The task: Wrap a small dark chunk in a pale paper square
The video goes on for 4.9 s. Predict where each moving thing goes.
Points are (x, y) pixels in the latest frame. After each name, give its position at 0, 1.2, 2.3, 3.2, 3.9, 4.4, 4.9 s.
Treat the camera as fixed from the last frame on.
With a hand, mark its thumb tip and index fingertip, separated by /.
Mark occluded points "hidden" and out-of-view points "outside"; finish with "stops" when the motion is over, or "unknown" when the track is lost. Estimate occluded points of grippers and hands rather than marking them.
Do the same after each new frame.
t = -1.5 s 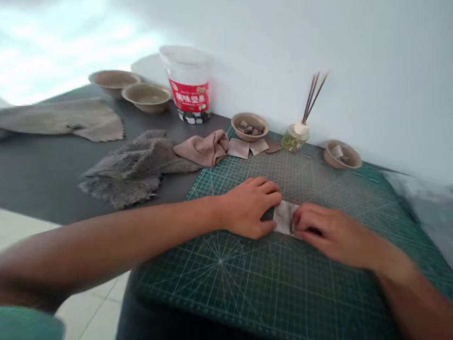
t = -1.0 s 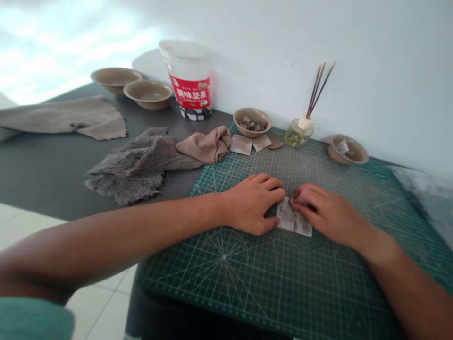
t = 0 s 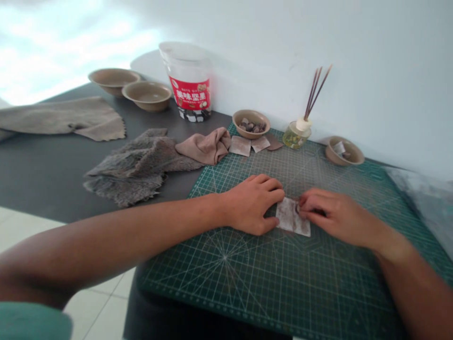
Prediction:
small dark brown chunk: (299, 207) (299, 202) (290, 223) (287, 219) (296, 203) (292, 201) (288, 223)
right hand: (298, 221)/(298, 227) (302, 214)/(302, 219) (298, 224)/(300, 230) (298, 217)/(299, 223) (297, 216)/(299, 220) (299, 209)/(299, 214) (296, 221)/(299, 226)

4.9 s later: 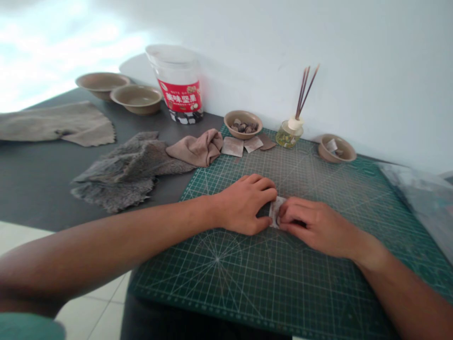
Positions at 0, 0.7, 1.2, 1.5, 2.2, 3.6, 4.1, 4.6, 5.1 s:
small dark brown chunk: (279, 219) (286, 193) (279, 209) (281, 204) (291, 209) (286, 198) (283, 198) (280, 205) (283, 221)
right hand: (286, 217)/(290, 222) (287, 207)/(289, 212) (287, 213)/(290, 218) (290, 208)/(292, 214) (287, 215)/(293, 221) (284, 211)/(287, 215) (286, 211)/(290, 217) (287, 210)/(291, 216) (288, 218)/(293, 224)

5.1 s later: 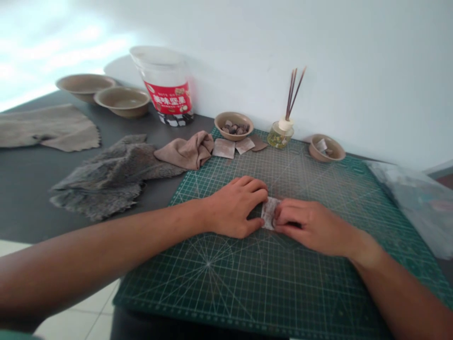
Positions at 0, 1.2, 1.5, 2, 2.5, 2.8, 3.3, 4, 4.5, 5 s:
small dark brown chunk: (275, 222) (280, 214) (281, 221) (279, 197) (273, 212) (273, 209) (283, 220) (273, 224) (285, 209) (300, 183)
left hand: (261, 223)/(264, 205) (262, 223)/(264, 206) (262, 223)/(264, 206) (263, 221)/(264, 206) (262, 223)/(264, 207) (262, 223)/(264, 207) (263, 223)/(264, 207) (262, 224)/(263, 208) (262, 223)/(264, 206) (301, 198)/(298, 181)
right hand: (281, 219)/(285, 225) (278, 217)/(283, 222) (280, 220)/(284, 227) (282, 210)/(285, 216) (281, 214)/(286, 219) (282, 211)/(285, 217) (281, 222)/(286, 228) (280, 221)/(284, 227) (285, 214)/(290, 220) (307, 182)/(305, 172)

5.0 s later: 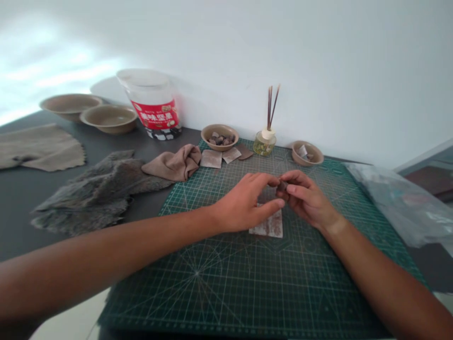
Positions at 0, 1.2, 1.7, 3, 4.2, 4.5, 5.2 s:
small dark brown chunk: (281, 190) (279, 191) (277, 192) (286, 185) (259, 218) (259, 221) (259, 215)
left hand: (281, 203)/(280, 188) (284, 192)/(284, 191) (277, 175)/(275, 187) (282, 195)/(282, 196) (249, 228)/(252, 212) stops
right hand: (287, 188)/(285, 179) (285, 191)/(282, 180) (283, 194)/(277, 180) (291, 185)/(288, 178) (263, 224)/(258, 222) (264, 226)/(260, 229) (265, 222)/(267, 228)

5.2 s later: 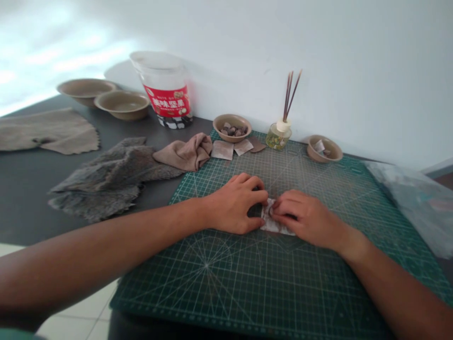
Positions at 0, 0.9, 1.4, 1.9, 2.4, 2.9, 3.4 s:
small dark brown chunk: (272, 211) (273, 214) (271, 227) (281, 211) (278, 201) (273, 227) (283, 210)

